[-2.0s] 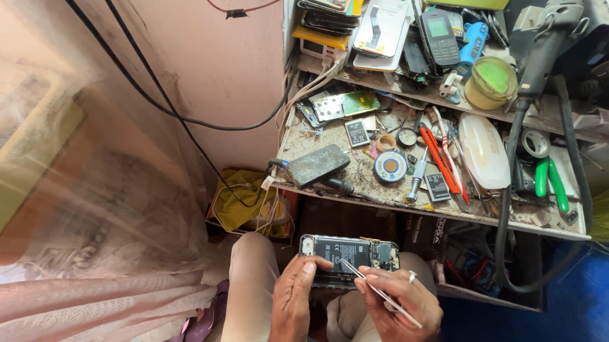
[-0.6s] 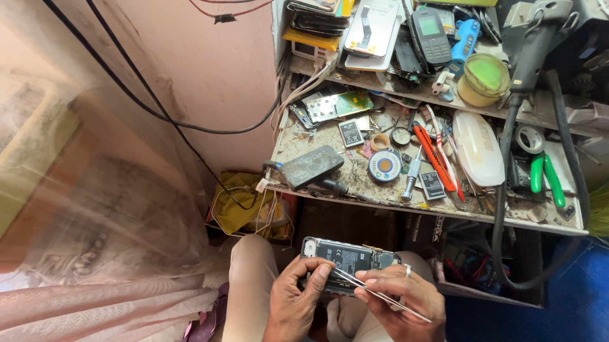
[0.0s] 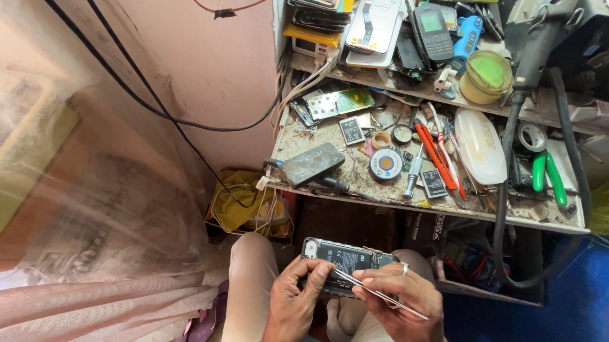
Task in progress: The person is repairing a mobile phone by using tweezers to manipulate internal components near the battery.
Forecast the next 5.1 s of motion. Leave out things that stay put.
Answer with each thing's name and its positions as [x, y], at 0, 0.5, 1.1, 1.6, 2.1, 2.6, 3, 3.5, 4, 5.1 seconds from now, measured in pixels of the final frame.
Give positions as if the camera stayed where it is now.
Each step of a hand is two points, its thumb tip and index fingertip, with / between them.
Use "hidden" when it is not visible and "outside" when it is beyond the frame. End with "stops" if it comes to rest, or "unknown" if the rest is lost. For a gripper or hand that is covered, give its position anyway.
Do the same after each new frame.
metal tweezers: [382, 294] [387, 279] [382, 290] [377, 299] [385, 285] [390, 279] [422, 276] [353, 276] [365, 269] [385, 259]
left hand: [325, 267]/[333, 270] [327, 268]/[334, 272] [326, 267]/[333, 273] [324, 269]/[330, 274] [325, 268]/[331, 275] [326, 269]/[331, 273] [326, 269]/[332, 268] [324, 270]/[335, 270] [328, 273]/[336, 269] [336, 278]/[343, 273]
right hand: [356, 292]/[366, 281] [368, 282]/[372, 274] [359, 291]/[369, 280] [351, 294]/[362, 284] [363, 286]/[370, 278] [373, 279]/[375, 272] [398, 270]/[383, 273] [343, 276]/[348, 262] [354, 276]/[354, 267] [364, 277]/[362, 273]

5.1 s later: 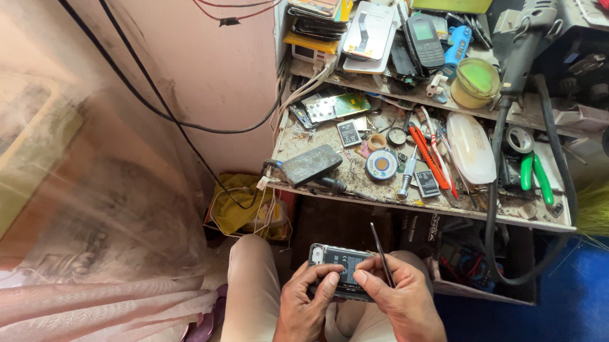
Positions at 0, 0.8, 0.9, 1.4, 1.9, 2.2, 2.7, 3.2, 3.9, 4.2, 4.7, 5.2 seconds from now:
metal tweezers: [383, 257] [349, 279] [347, 282] [346, 283] [350, 280] [339, 288] [352, 274] [360, 265] [369, 254] stops
right hand: [362, 275]/[360, 272] [347, 278]/[350, 267] [345, 280]/[347, 267] [344, 283]/[345, 270] [346, 279]/[351, 272] [340, 285]/[343, 273] [346, 279]/[349, 269] [348, 277]/[348, 273] [363, 270]/[355, 267] stops

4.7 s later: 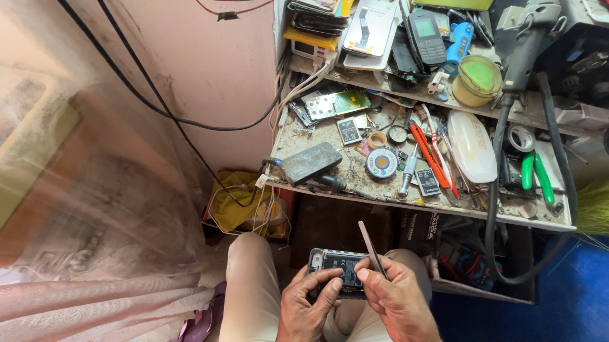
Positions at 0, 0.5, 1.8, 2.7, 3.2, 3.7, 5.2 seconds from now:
metal tweezers: [372, 253] [370, 252] [377, 251] [359, 262] [363, 262] [370, 259] [403, 260]
left hand: [339, 282]/[342, 273] [339, 282]/[341, 273] [341, 283]/[341, 273] [338, 281]/[340, 273] [339, 283]/[341, 275] [331, 278]/[337, 273] [312, 272]/[305, 239]
right hand: [365, 271]/[360, 268] [364, 273]/[358, 269] [366, 274]/[362, 273] [354, 279]/[353, 271] [357, 278]/[348, 277] [365, 276]/[352, 273] [401, 267]/[383, 269]

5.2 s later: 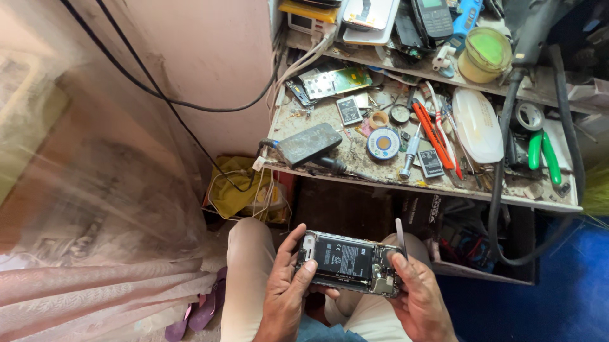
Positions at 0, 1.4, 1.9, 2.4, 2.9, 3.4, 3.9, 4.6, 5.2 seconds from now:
opened smartphone with exposed battery: [350, 263] [358, 260] [354, 264] [352, 265] [299, 256] [217, 249] [217, 257] [226, 273] [266, 274]
metal tweezers: [402, 247] [418, 246] [413, 246] [411, 247] [414, 250] [445, 287] [444, 291] [440, 292] [401, 158]
left hand: [309, 260]/[302, 227] [269, 270]/[269, 256] [308, 279]/[309, 254] [307, 278]/[307, 256] [261, 273]/[266, 255] [183, 276]/[186, 262] [182, 285]/[185, 267] [185, 289]/[192, 269] [222, 277]/[222, 260]
right hand: [400, 255]/[382, 257] [407, 254]/[392, 252] [401, 256]/[385, 256] [400, 258]/[385, 259] [414, 261]/[399, 271] [449, 285]/[430, 303] [452, 286]/[435, 307] [442, 286]/[431, 307] [389, 165]/[388, 157]

